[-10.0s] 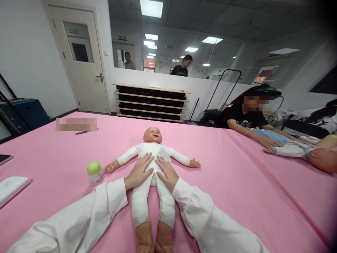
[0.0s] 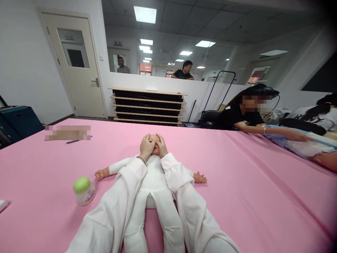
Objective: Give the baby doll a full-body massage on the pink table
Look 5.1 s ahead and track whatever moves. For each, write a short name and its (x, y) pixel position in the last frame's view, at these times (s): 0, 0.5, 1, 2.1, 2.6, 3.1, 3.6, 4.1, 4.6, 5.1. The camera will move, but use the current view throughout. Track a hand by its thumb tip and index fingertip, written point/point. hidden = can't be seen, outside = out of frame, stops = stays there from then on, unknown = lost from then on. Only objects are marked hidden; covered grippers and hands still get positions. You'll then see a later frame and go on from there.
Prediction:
left hand: (153, 140)/(150, 134) (150, 138)/(151, 134) (152, 140)/(151, 134) (153, 138)/(151, 135) (150, 139)/(151, 135) (150, 138)/(151, 135) (153, 139)/(151, 135) (148, 139)/(151, 134) (154, 150)/(146, 138) (151, 148)/(147, 138)
right hand: (156, 140)/(156, 134) (160, 140)/(156, 135) (156, 141)/(156, 135) (156, 140)/(156, 136) (159, 140)/(156, 136) (159, 139)/(156, 136) (156, 139)/(156, 136) (160, 141)/(156, 135) (154, 147)/(162, 138) (158, 148)/(161, 139)

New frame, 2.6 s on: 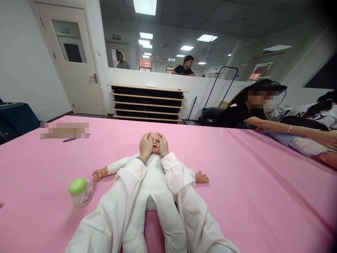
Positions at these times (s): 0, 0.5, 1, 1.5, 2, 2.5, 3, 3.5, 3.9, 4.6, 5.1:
left hand: (150, 138)/(151, 133) (151, 136)/(151, 133) (154, 137)/(152, 133) (148, 137)/(151, 133) (154, 148)/(146, 136) (152, 146)/(147, 136) (155, 149)/(148, 136) (152, 144)/(148, 136) (155, 148)/(148, 136) stops
right hand: (160, 139)/(157, 134) (159, 137)/(157, 134) (157, 137)/(157, 134) (161, 139)/(157, 134) (155, 146)/(163, 136) (159, 146)/(162, 137) (155, 149)/(162, 137) (158, 145)/(162, 137) (156, 148)/(162, 137) (155, 148)/(162, 137) (158, 146)/(162, 137)

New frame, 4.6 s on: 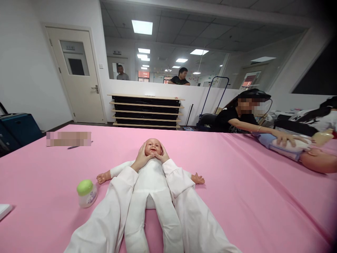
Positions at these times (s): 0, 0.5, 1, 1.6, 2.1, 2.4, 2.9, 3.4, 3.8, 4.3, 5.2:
small clear jar with green lid: (87, 193) (87, 193) (87, 193) (87, 193) (87, 193) (87, 193) (87, 193) (87, 193) (87, 192) (133, 192) (125, 188)
left hand: (154, 153)/(146, 142) (153, 152)/(147, 142) (152, 151)/(147, 142) (154, 154)/(147, 142) (148, 148)/(146, 142) (145, 155)/(145, 148) (131, 185)/(135, 178) (129, 186)/(135, 179) (97, 183)/(82, 169) (133, 190)/(142, 184) (132, 185)/(131, 169)
right hand: (154, 153)/(160, 142) (156, 151)/(160, 142) (155, 151)/(160, 142) (154, 153)/(160, 143) (156, 150)/(159, 142) (157, 154)/(160, 146) (169, 181)/(164, 171) unknown

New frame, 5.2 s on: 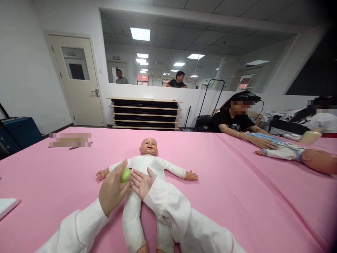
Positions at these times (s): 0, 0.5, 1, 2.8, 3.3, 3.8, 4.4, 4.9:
small clear jar with green lid: (123, 180) (110, 180) (109, 177) stops
left hand: (129, 178)/(129, 163) (117, 174)/(113, 166) (156, 201)/(159, 177) (164, 196)/(166, 173) (136, 161)/(141, 154) (146, 170)/(150, 160) (146, 167)/(149, 161) (140, 165)/(142, 158)
right hand: (147, 167)/(134, 169) (147, 166)/(132, 168) (145, 165)/(132, 163) (160, 183)/(164, 167) (149, 159)/(141, 160) (148, 173)/(144, 166) (154, 168)/(150, 161) (157, 168)/(156, 159)

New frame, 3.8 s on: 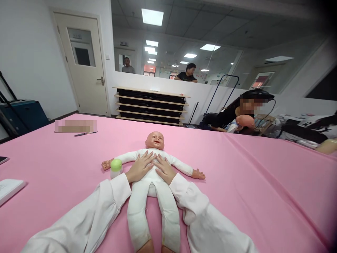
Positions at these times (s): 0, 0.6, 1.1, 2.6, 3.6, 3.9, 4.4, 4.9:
left hand: (153, 165)/(156, 156) (153, 163)/(156, 156) (146, 160)/(148, 152) (151, 166)/(157, 161) (150, 162)/(154, 154) (140, 154)/(141, 152) (152, 163)/(157, 157) (142, 153)/(144, 150)
right hand: (154, 169)/(150, 161) (161, 163)/(157, 156) (163, 164)/(163, 155) (161, 165)/(155, 161) (162, 162)/(158, 154) (174, 158)/(171, 155) (158, 166)/(153, 158) (169, 157)/(166, 153)

